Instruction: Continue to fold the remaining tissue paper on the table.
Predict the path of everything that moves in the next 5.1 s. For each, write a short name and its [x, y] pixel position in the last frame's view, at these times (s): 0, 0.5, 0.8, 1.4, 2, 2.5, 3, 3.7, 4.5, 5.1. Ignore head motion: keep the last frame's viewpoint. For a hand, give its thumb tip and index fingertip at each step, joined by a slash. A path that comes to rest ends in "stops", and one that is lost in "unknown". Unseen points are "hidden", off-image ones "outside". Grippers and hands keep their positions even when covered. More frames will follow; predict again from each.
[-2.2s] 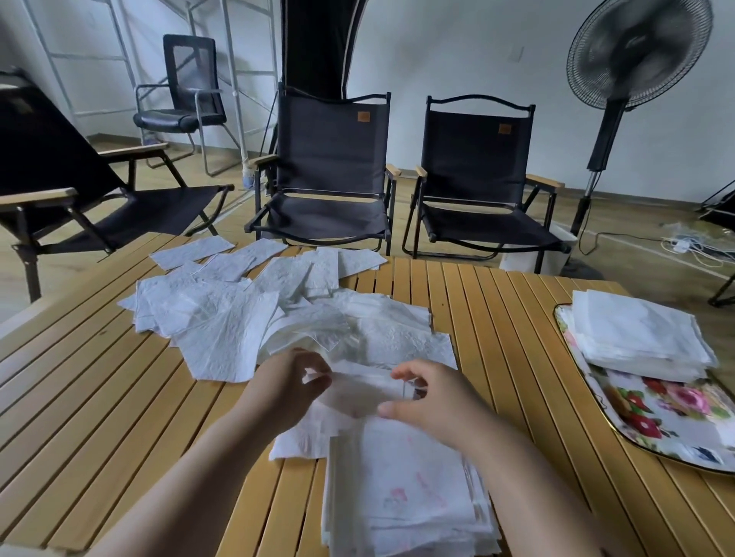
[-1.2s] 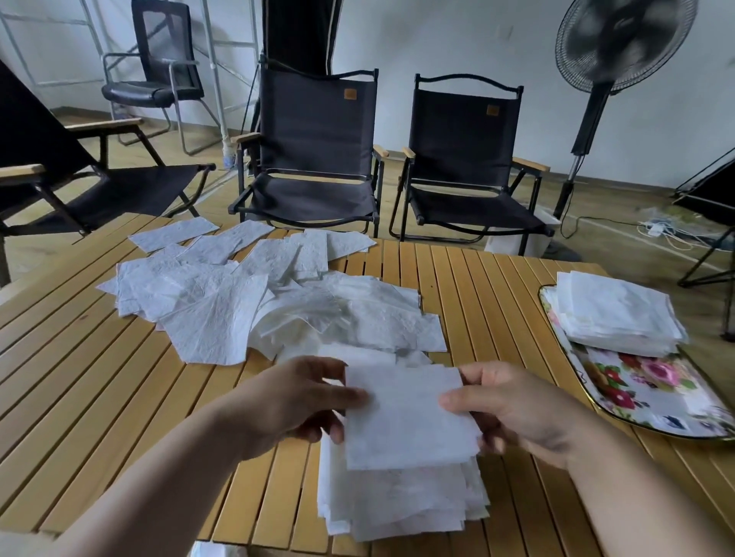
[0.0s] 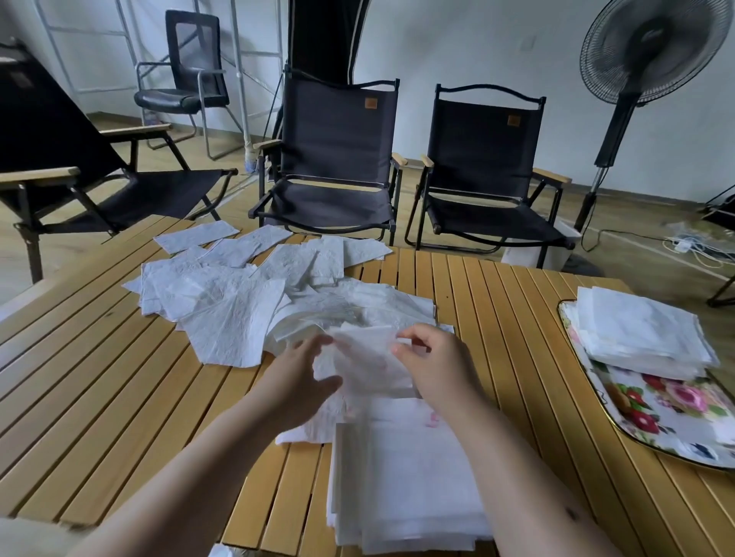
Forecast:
white tissue with pink flowers: [370, 358] [391, 367] [411, 382] [402, 402] [425, 425] [425, 417] [422, 408] [421, 404] [433, 458] [420, 477]
left hand: [342, 377]/[335, 335] [368, 343]/[379, 344] [388, 362]/[397, 365] [381, 360]/[385, 385] [394, 375]/[406, 391] [372, 378]/[388, 391] [373, 376]/[405, 384] [382, 366]/[398, 378] [393, 445]/[392, 417] [350, 404]/[335, 404]
right hand: [395, 344]/[395, 346] [432, 359]/[437, 331] [468, 385]/[459, 362] [443, 361]/[433, 362] [439, 380]/[435, 376] [457, 374]/[450, 371] [448, 368]/[442, 364] [453, 364]/[448, 360] [445, 444]/[457, 434] [432, 372]/[445, 387]

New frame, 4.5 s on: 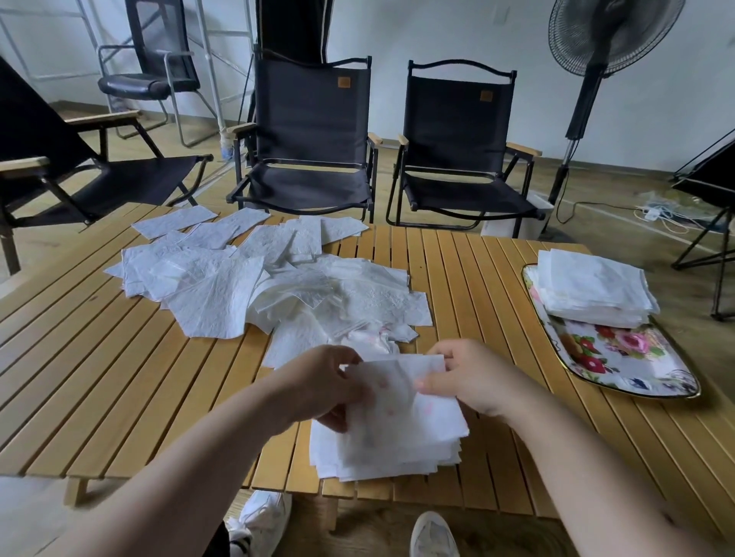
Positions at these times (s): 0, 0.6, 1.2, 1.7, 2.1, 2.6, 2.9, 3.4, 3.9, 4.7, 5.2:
white tissue with pink flowers: [402, 402] [392, 420] [392, 420] [392, 420] [392, 420] [392, 420] [392, 420] [392, 420] [392, 420] [392, 420] hidden
white tissue with pink flowers: [367, 343] [367, 343] [355, 326] [359, 291] [368, 330] [376, 343] [374, 357] [380, 369] [372, 345] [368, 354] [379, 380]
thin white tissue: hidden hidden hidden hidden hidden hidden hidden hidden [435, 282] [440, 314] [453, 359]
left hand: [365, 391]/[365, 369] [327, 361]/[314, 363] [334, 349]/[323, 340] [349, 300]/[347, 286] [352, 324]/[351, 334] [360, 332]/[361, 335] [358, 344]/[358, 351] [363, 351]/[369, 357] [354, 335]/[368, 335] [350, 339]/[364, 335] [351, 385]/[366, 365]
right hand: [411, 388]/[423, 380] [400, 328]/[414, 342] [377, 313]/[384, 322] [397, 283]/[393, 277] [396, 295]/[390, 301] [400, 337]/[395, 332] [426, 286]/[376, 309] [394, 326]/[390, 324] [447, 285]/[444, 287] [427, 316]/[422, 326] [434, 325]/[443, 333]

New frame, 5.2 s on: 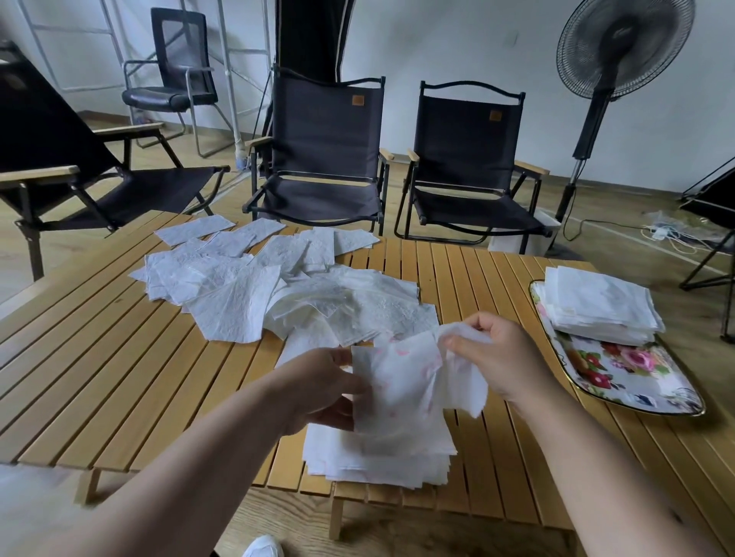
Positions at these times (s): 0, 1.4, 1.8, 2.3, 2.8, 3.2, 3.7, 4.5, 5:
white tissue with pink flowers: [396, 385] [393, 422] [393, 422] [393, 422] [393, 422] hidden hidden hidden hidden
thin white tissue: [462, 370] [415, 349] [393, 351] [387, 330] [404, 390] [389, 411] [391, 426] stops
embossed white tissue: hidden hidden hidden hidden hidden [382, 311] [382, 311] [383, 322] [391, 330]
left hand: [365, 390]/[379, 372] [383, 332]/[385, 342] [364, 327]/[371, 334] [363, 308]/[359, 316] [367, 377]/[363, 350] [355, 370]/[346, 366] [343, 331]/[347, 309] [357, 347]/[350, 314] [360, 317]/[360, 336]
right hand: [445, 336]/[454, 344] [455, 292]/[421, 319] [429, 320]/[416, 311] [429, 330]/[426, 309] [427, 363]/[428, 364] [423, 371]/[434, 387] [417, 342]/[414, 317] [428, 333]/[420, 324] [429, 321]/[424, 318]

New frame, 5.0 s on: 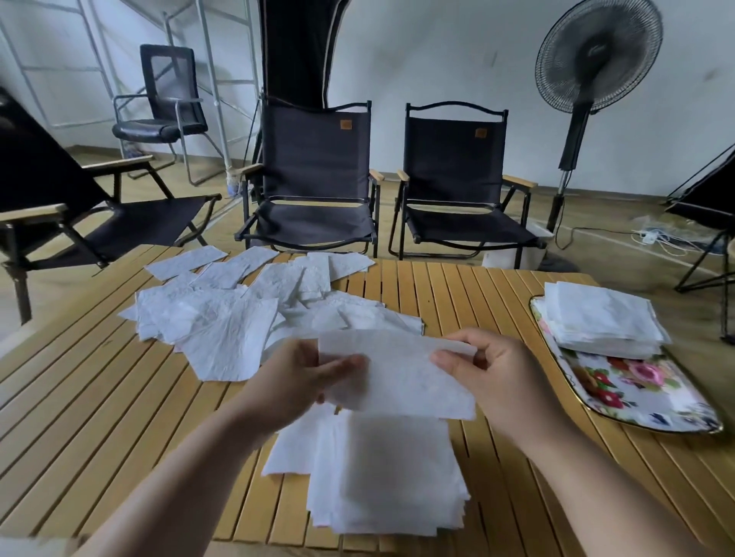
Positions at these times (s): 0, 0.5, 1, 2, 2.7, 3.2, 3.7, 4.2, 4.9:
embossed white tissue: [396, 373] [401, 470] [383, 482] [383, 482] hidden hidden hidden hidden hidden
embossed white tissue: hidden [391, 357] [376, 352] [393, 400] [406, 458] [406, 458] [406, 458] [406, 458] hidden
plain white tissue: hidden hidden [309, 401] hidden [309, 392] [336, 362] [378, 380] [383, 419] [402, 455]
left hand: [361, 354]/[362, 373] [344, 429]/[336, 449] [295, 448]/[299, 428] [336, 388]/[337, 406] [302, 439]/[301, 403] [298, 364]/[315, 352] [359, 373]/[366, 377] [375, 404]/[381, 411] [319, 371]/[308, 398]
right hand: [433, 353]/[428, 350] [428, 422]/[449, 428] [368, 377]/[375, 365] [431, 374]/[428, 376] [404, 369]/[407, 374] [358, 376]/[361, 329] [425, 394]/[417, 351] [429, 441]/[404, 383] [409, 389]/[424, 385]

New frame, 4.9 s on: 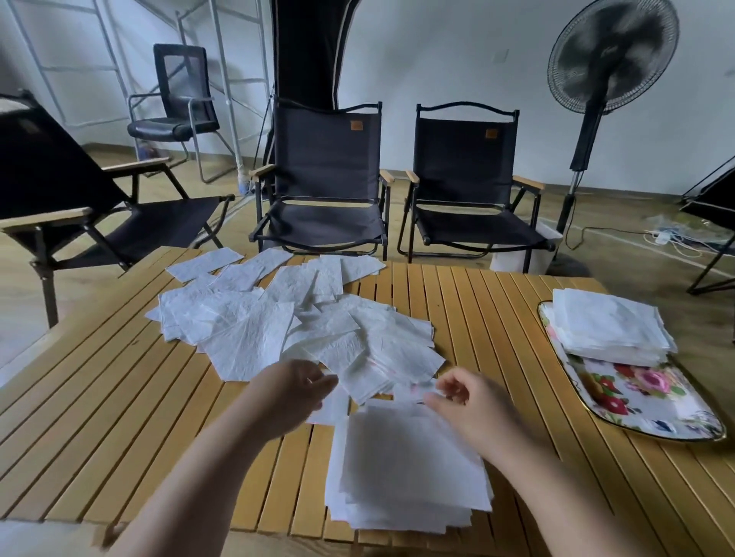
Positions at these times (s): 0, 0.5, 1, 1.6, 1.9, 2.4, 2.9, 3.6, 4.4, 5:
embossed white tissue: [331, 350] [324, 347] [324, 324] [417, 449] [414, 459] [414, 459] [414, 459] hidden hidden hidden
embossed white tissue: hidden hidden hidden [333, 349] [333, 349] [323, 347] [352, 369] [415, 454] [472, 469] [472, 469]
folded tissue with pink print: [331, 408] [331, 408] [331, 408] [331, 408] [331, 408] [331, 408] [331, 408] [333, 404] [337, 398] [381, 420]
left hand: [335, 375]/[325, 400] [312, 358]/[313, 374] [314, 343]/[285, 320] [368, 433]/[354, 461] [308, 381]/[291, 404] [304, 392]/[298, 397] [331, 363]/[324, 335] [372, 421]/[350, 442] [328, 385]/[331, 391] [378, 392]/[375, 382]
right hand: [419, 393]/[433, 389] [340, 334]/[334, 314] [350, 311]/[342, 307] [442, 424]/[463, 442] [394, 390]/[399, 370] [336, 356]/[336, 356] [376, 346]/[368, 346] [441, 433]/[462, 451] [417, 403]/[417, 343] [409, 430]/[424, 427]

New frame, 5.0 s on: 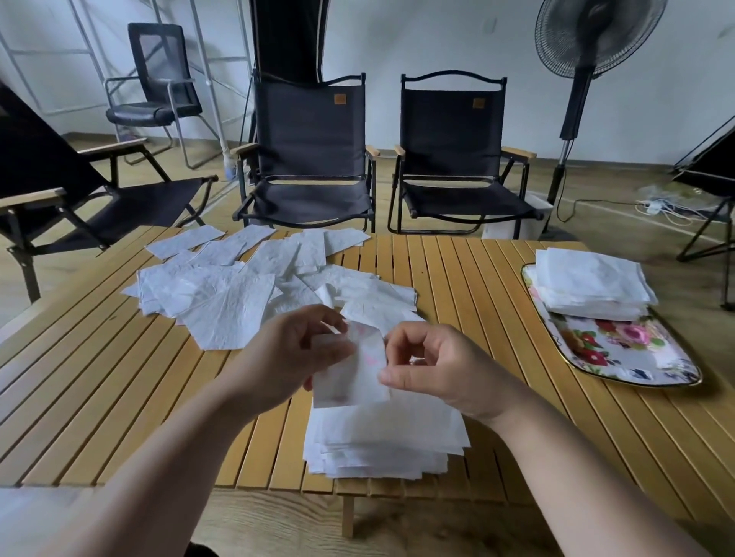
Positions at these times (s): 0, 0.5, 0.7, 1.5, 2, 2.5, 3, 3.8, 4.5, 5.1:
folded tissue with pink print: [350, 368] [367, 363] [360, 370] [380, 401] [380, 408] [380, 408] [380, 408] [380, 408] hidden hidden
creased tissue with pink print: [402, 351] [402, 351] [402, 351] [402, 351] [402, 351] [390, 320] [398, 316] [383, 354] [379, 415] [379, 415]
left hand: [350, 344]/[348, 334] [360, 364]/[351, 335] [350, 354]/[356, 352] [357, 369]/[356, 387] [328, 351]/[333, 346] [332, 337]/[334, 329] [366, 325]/[371, 326] [365, 354]/[373, 360] [332, 349]/[330, 369] [307, 347]/[316, 341]
right hand: [379, 376]/[394, 372] [401, 363]/[391, 292] [401, 367]/[380, 335] [414, 384]/[420, 387] [417, 367]/[415, 344] [419, 324]/[422, 330] [428, 319]/[428, 326] [390, 327]/[393, 330] [415, 338]/[428, 362] [409, 347]/[408, 348]

